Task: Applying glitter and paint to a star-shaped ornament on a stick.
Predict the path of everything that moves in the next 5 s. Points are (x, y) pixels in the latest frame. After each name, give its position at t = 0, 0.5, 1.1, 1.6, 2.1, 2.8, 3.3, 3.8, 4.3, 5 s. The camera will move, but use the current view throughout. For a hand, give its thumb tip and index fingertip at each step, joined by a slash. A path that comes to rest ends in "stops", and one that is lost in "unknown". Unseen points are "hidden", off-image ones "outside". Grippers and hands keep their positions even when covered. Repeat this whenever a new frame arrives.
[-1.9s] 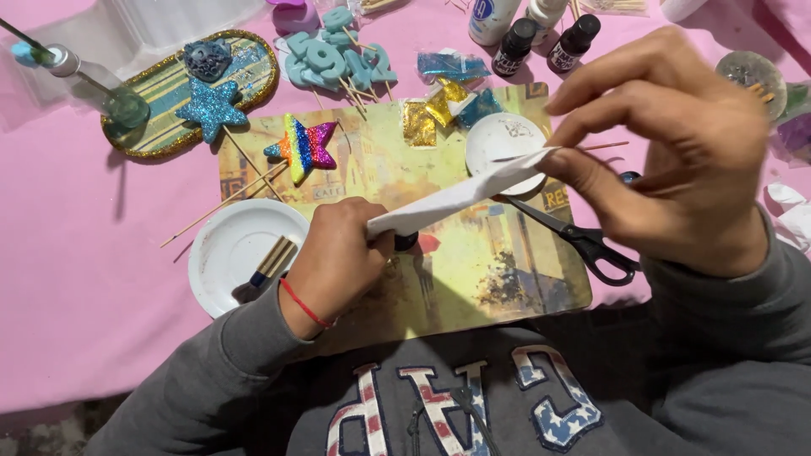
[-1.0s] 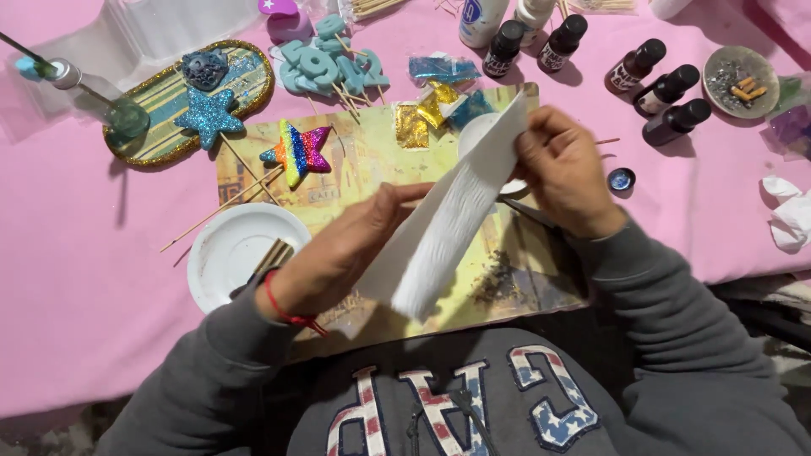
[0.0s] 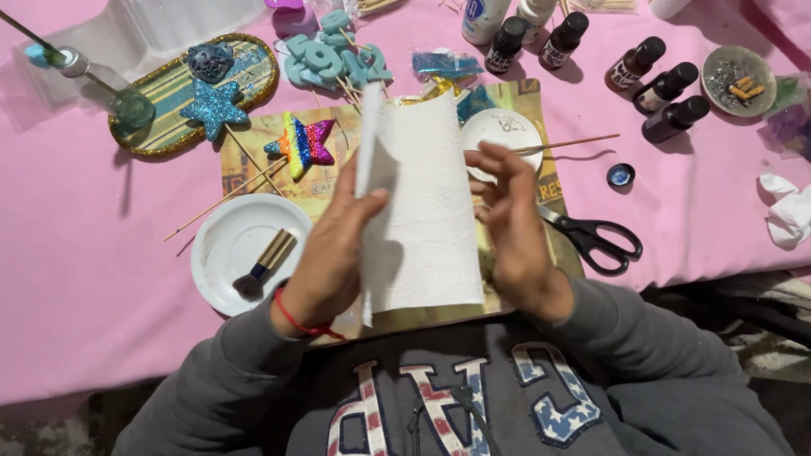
white paper towel: (421, 205) (242, 194) (405, 234) (414, 224) stops
small dark bottle: (399, 234) (399, 234) (480, 218) (459, 256) (431, 267) (442, 288) (441, 312) (441, 317) (442, 314) (446, 321)
black bottle cap: (620, 175) (620, 175) (620, 175) (620, 175) (638, 194) (454, 272) (451, 304) (450, 307) (448, 309) (455, 315)
left hand: (377, 203)/(366, 151) (184, 206)/(199, 187) (375, 236)/(356, 203) (451, 295)/(446, 217) (431, 300)/(443, 252) (462, 311)/(459, 287) (470, 335)/(467, 305) (469, 335)/(470, 311) (474, 339)/(474, 310) (476, 351)/(472, 316)
right hand: (498, 198)/(484, 142) (392, 259)/(394, 171) (461, 239)/(501, 163) (440, 283)/(471, 196) (614, 204)/(647, 170) (442, 302)/(457, 274) (488, 330)/(444, 296) (478, 324)/(455, 301) (449, 330)/(473, 297) (451, 347)/(482, 294)

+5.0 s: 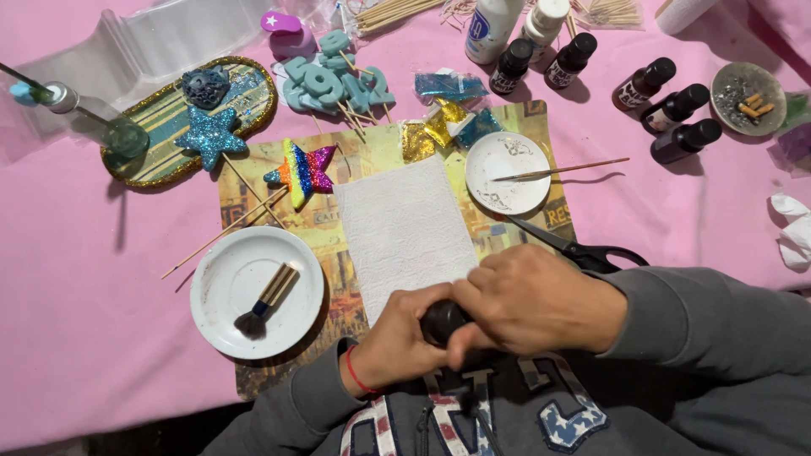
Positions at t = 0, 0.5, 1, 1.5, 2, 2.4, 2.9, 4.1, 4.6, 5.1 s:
small dark bottle: (440, 326) (437, 326) (512, 171) (598, 99) (603, 92) stops
black bottle cap: (447, 320) (498, 243) (548, 166) (620, 81) stops
plain white saucer: (257, 293) (257, 293) (257, 293) (257, 293) (248, 290) (242, 287) (361, 227) (407, 243) stops
gold-handled makeup brush: (267, 300) (267, 300) (267, 300) (267, 300) (267, 300) (257, 296) (371, 238) (476, 233) (523, 248) (528, 252)
rainbow glitter star on a stick: (300, 171) (300, 171) (300, 171) (300, 171) (300, 171) (300, 171) (300, 171) (306, 180) (285, 147) (413, 217)
left hand: (471, 354)/(466, 319) (456, 346)/(459, 316) (452, 338)/(424, 248) (149, 322)/(141, 327) (196, 312)/(211, 305) (185, 313)/(194, 305) (297, 233)/(314, 227) (243, 223)/(227, 215) (198, 205)/(195, 211) (323, 281)/(319, 280)
right hand: (447, 351)/(475, 297) (457, 328)/(454, 312) (542, 187)/(541, 160) (617, 99)/(628, 79) (551, 219)/(552, 202) (521, 268)/(513, 246) (490, 249)/(486, 235) (501, 240)/(494, 223) (545, 264)/(538, 251) (576, 219)/(573, 197)

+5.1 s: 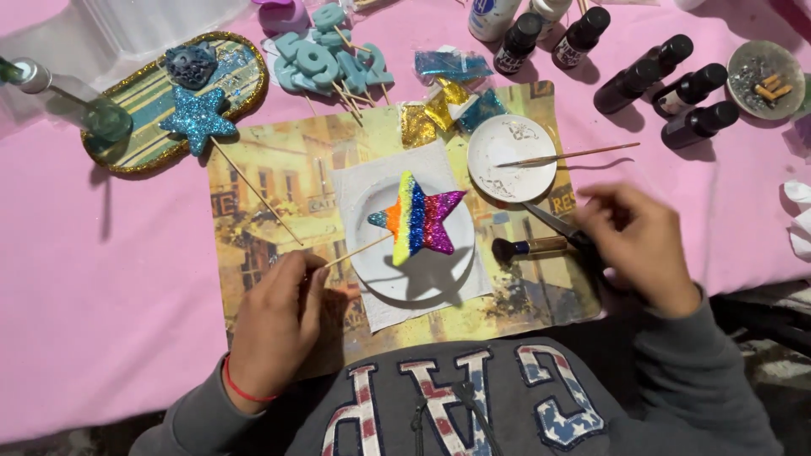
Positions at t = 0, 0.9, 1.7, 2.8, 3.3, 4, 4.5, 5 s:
rainbow glitter star on a stick: (417, 218) (432, 207) (434, 216) (439, 227) (441, 227) (437, 226) (444, 235) (442, 235)
thin orange paintbrush: (568, 156) (590, 109) (595, 78) (591, 82) (587, 87) (601, 72) (535, 122) (539, 158)
left hand: (322, 276)/(318, 275) (313, 207)/(316, 211) (318, 223)/(322, 216) (321, 233)/(322, 219) (317, 228)/(317, 218) (318, 241)/(323, 227) (324, 246)/(330, 238) (324, 248)/(329, 238)
right hand: (582, 219)/(580, 196) (566, 115)/(566, 123) (600, 74)/(597, 86) (609, 79)/(602, 92) (605, 81)/(593, 95) (637, 75)/(617, 90) (530, 170)/(526, 166) (519, 203)/(516, 191)

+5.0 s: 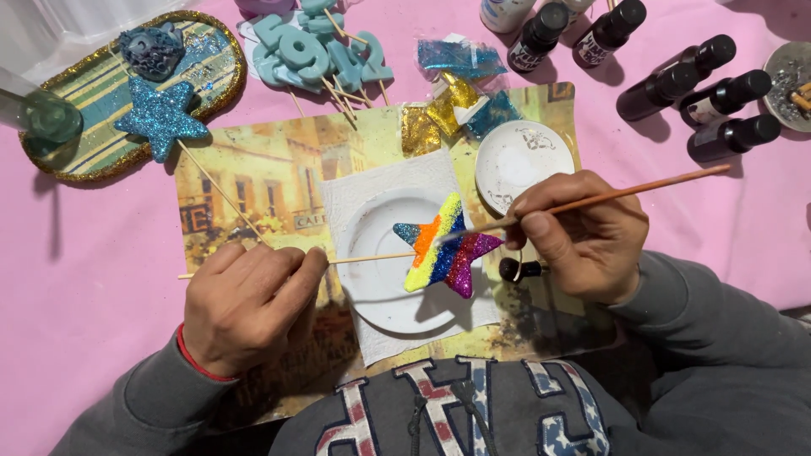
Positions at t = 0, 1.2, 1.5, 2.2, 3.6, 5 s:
thin orange paintbrush: (584, 203) (598, 244) (602, 231) (597, 226) (593, 231) (584, 82)
right hand: (532, 219)/(528, 206) (531, 255)/(529, 235) (535, 230)/(540, 213) (530, 226)/(534, 208) (533, 224)/(537, 209) (560, 90)/(566, 99)

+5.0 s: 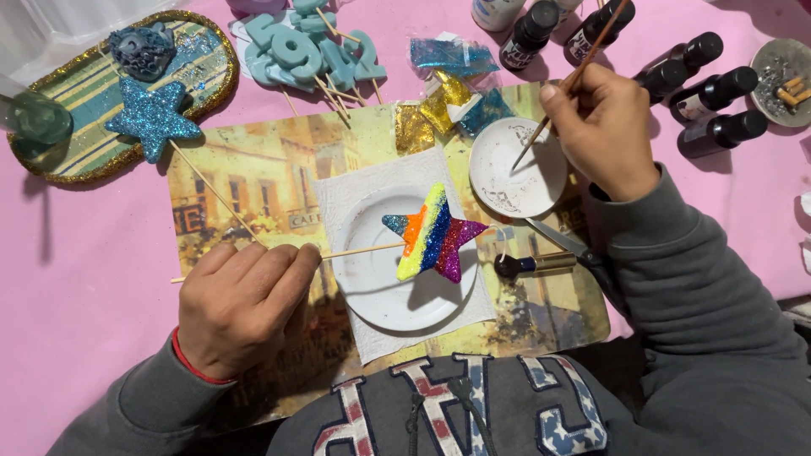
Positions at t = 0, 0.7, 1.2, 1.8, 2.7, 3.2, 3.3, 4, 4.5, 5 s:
thin orange paintbrush: (570, 84) (566, 151) (575, 169) (569, 202) (560, 218) (551, 259) (551, 262) (558, 240) (542, 273) (553, 262)
right hand: (547, 91)/(554, 100) (537, 167)/(525, 165) (527, 183)/(520, 175) (517, 217)/(506, 205) (508, 232)/(501, 215) (497, 269)/(488, 252) (498, 272)/(488, 256) (505, 238)/(502, 223) (493, 279)/(486, 268) (499, 264)/(494, 250)

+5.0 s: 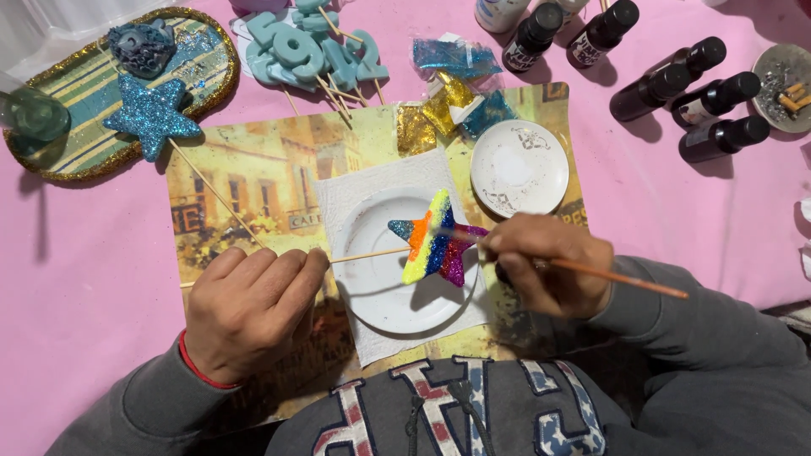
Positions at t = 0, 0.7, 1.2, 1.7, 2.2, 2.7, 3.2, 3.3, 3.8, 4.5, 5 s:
rainbow glitter star on a stick: (435, 239) (437, 237) (433, 232) (432, 232) (433, 233) (430, 223) stops
thin orange paintbrush: (560, 262) (596, 222) (589, 86) (606, 77) (599, 118) (553, 244) (550, 270) (555, 271) (552, 256) (556, 259) (552, 280)
right hand: (505, 263)/(500, 249) (535, 217)/(533, 201) (561, 102)/(556, 102) (609, 53)/(610, 82) (594, 121)/(577, 130) (506, 255)/(494, 238) (495, 286)/(477, 266) (497, 283)/(480, 268) (504, 266)/(487, 250) (505, 266)/(493, 246) (497, 280)/(486, 265)

